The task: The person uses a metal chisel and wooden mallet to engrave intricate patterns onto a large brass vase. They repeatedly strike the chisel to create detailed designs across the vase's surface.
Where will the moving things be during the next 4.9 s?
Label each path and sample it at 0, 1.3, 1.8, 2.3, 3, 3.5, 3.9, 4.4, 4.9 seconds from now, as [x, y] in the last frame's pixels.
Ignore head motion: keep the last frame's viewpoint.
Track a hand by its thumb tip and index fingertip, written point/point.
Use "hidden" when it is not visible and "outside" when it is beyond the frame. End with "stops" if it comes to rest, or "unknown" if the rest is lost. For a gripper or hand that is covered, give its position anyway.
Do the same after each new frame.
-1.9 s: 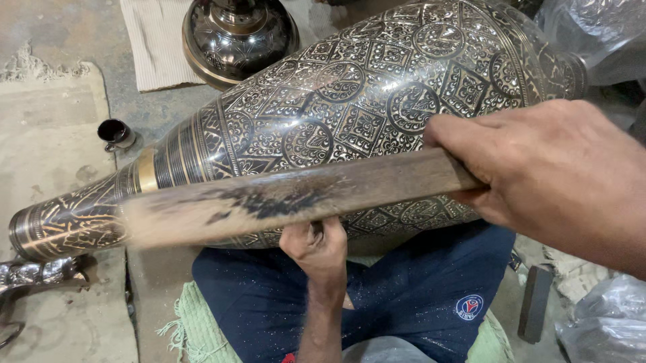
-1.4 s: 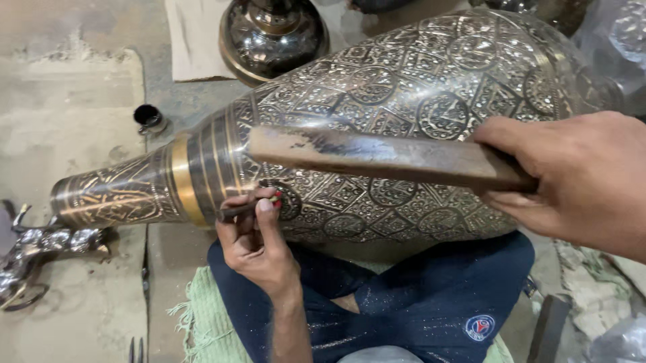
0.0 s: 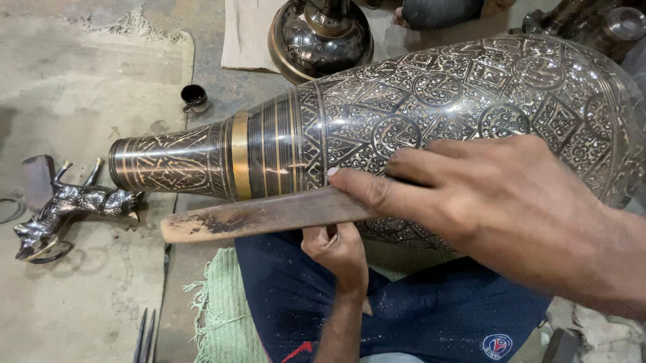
flat wooden mallet stick: [293, 212] [335, 218] [302, 232] [350, 221] [320, 236] [311, 231] [299, 239] [354, 220] [317, 243]
left hand: [336, 205]/[323, 194] [343, 206]/[331, 193] [352, 210]/[342, 198] [355, 204]/[335, 197] [355, 217]/[341, 204] [354, 215]/[349, 202] [349, 215]/[344, 201] [352, 219]/[347, 204] [364, 219]/[355, 202]
right hand: [422, 198]/[345, 160] [429, 211]/[355, 183] [436, 202]/[364, 180] [440, 206]/[378, 183] [421, 194]/[408, 182] [430, 197]/[420, 176] [419, 194]/[411, 175] [437, 187]/[421, 173] [447, 196]/[435, 178]

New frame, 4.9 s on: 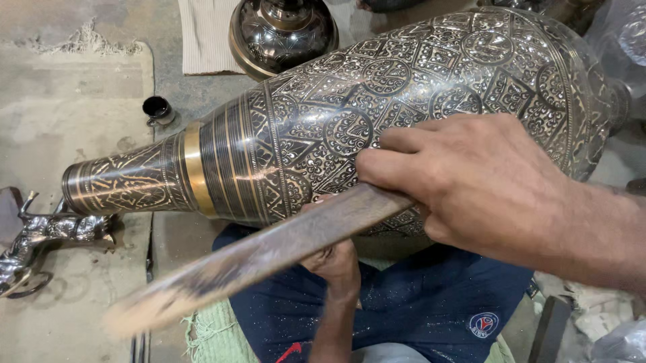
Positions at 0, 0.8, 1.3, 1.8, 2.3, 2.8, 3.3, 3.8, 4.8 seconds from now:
flat wooden mallet stick: [278, 249] [274, 272] [320, 197] [457, 85] [584, 235] [506, 174] [457, 131] [416, 150] [419, 137]
small metal chisel with red band: hidden [322, 213] [284, 194] [244, 173] [344, 120] [344, 126] [349, 129] [346, 132] [342, 139]
left hand: [336, 214]/[324, 199] [354, 221]/[319, 210] [289, 215]/[269, 203] [257, 180]/[239, 158] [337, 137]/[346, 98] [338, 142]/[356, 109] [338, 140]/[352, 121] [338, 145]/[354, 121] [330, 151]/[344, 132]
right hand: [405, 186]/[390, 169] [401, 195]/[392, 178] [445, 166]/[433, 148] [478, 209]/[490, 177] [565, 202]/[554, 258] [509, 248]/[506, 220] [461, 204]/[464, 181] [451, 202]/[456, 177] [434, 204]/[441, 188]

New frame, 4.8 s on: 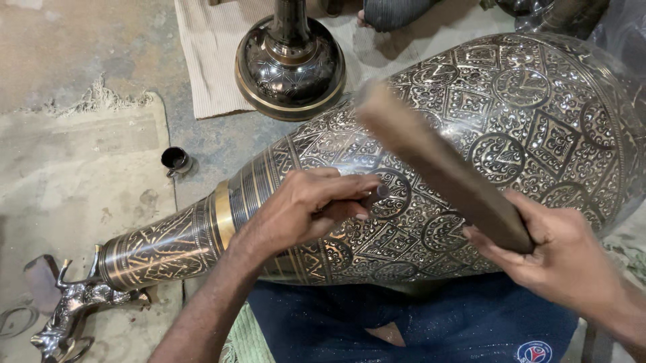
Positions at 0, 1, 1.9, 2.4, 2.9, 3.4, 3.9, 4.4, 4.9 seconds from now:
flat wooden mallet stick: [449, 173] [443, 157] [393, 192] [456, 164] [387, 204] [435, 171] [380, 212] [404, 206] [440, 138]
small metal chisel with red band: [374, 197] [367, 199] [363, 204] [361, 207] [358, 208] [355, 210] [351, 214] [348, 217] [263, 197]
left hand: [363, 211]/[375, 189] [356, 210]/[369, 194] [354, 215]/[370, 194] [351, 217]/[368, 199] [346, 218]/[360, 205] [344, 220]/[361, 202] [337, 221]/[358, 211] [330, 225]/[349, 211] [275, 202]/[255, 179]
right hand: [475, 246]/[480, 227] [460, 245]/[459, 219] [450, 245]/[450, 222] [444, 253]/[447, 229] [444, 253]/[445, 232] [442, 251]/[440, 223] [441, 255]/[444, 233] [430, 256]/[433, 227] [472, 229]/[481, 189]

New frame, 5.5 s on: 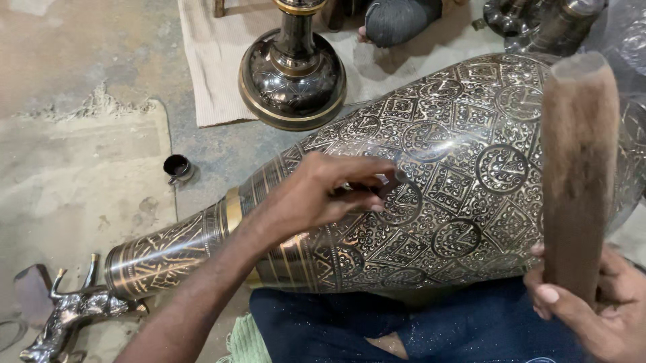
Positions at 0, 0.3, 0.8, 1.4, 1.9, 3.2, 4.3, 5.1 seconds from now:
flat wooden mallet stick: [577, 187] [550, 252] [516, 275] [474, 259] [553, 283] [534, 271] [475, 259] [457, 258]
small metal chisel with red band: [392, 184] [403, 206] [402, 213] [398, 217] [401, 221] [394, 215] [387, 216] [377, 215]
left hand: [376, 201]/[392, 171] [387, 205]/[421, 197] [386, 217]/[420, 209] [386, 223]/[423, 214] [382, 225]/[415, 216] [379, 219]/[408, 211] [371, 222]/[399, 211] [368, 219]/[393, 211]
right hand: [542, 287]/[544, 255] [528, 321]/[540, 291] [514, 327]/[538, 296] [486, 297]/[497, 277] [471, 290]/[485, 263] [474, 290]/[491, 280] [480, 296]/[493, 275] [474, 295]/[479, 282]

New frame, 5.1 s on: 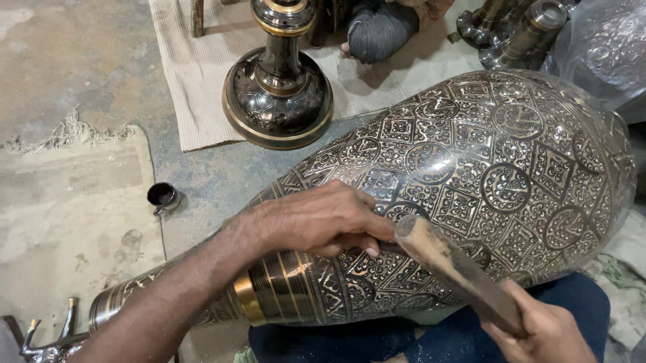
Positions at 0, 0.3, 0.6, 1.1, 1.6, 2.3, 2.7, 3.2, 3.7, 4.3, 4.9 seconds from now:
flat wooden mallet stick: [462, 276] [505, 274] [499, 283] [554, 263] [547, 256] [490, 278] [505, 274] [455, 266] [516, 277] [495, 272] [593, 296]
small metal chisel with red band: [391, 247] [399, 250] [397, 250] [381, 235] [390, 237] [392, 248] [390, 246] [386, 245] [384, 248] [378, 245] [259, 197]
left hand: [382, 253]/[407, 242] [381, 255]/[402, 243] [380, 255]/[398, 246] [368, 244]/[394, 228] [374, 235]/[405, 227] [372, 246]/[409, 240] [370, 240]/[403, 236] [369, 244]/[397, 239] [367, 251]/[395, 241] [357, 248]/[384, 239] [266, 213]/[260, 182]
right hand: [483, 314]/[488, 301] [485, 307]/[498, 300] [478, 311]/[484, 297] [496, 307]/[514, 289] [511, 331]/[520, 305] [513, 299]/[508, 284] [475, 312]/[484, 300] [464, 308]/[474, 289] [460, 305]/[476, 293] [460, 300]/[476, 288] [539, 320]/[556, 311]

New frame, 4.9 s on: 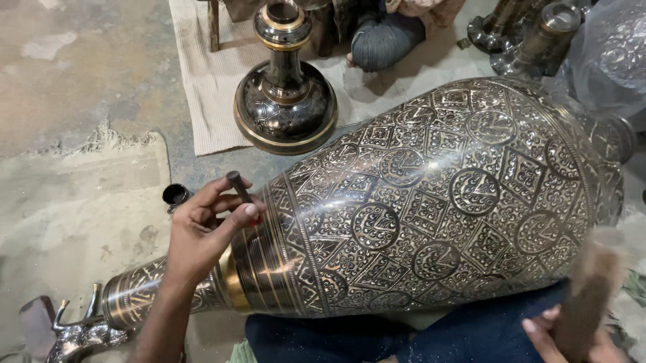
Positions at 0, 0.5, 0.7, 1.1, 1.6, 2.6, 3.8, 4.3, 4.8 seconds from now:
flat wooden mallet stick: [588, 297] [590, 303] [586, 302] [606, 300] [558, 276] outside [616, 143] [639, 128] outside
small metal chisel with red band: [243, 195] [295, 190] [339, 174] [445, 157] [515, 152] [573, 147] [569, 153] [565, 155] [566, 158]
left hand: [248, 208]/[245, 181] [303, 203]/[295, 174] [350, 189]/[338, 157] [457, 173]/[442, 131] [519, 168]/[516, 132] [551, 161]/[578, 128] [553, 164]/[568, 136] [547, 169]/[565, 142] [546, 170]/[568, 140]
right hand: [532, 321]/[551, 313] [516, 319]/[526, 326] [533, 321]/[541, 320] [564, 327]/[563, 314] [549, 322]/[548, 307] outside outside outside outside

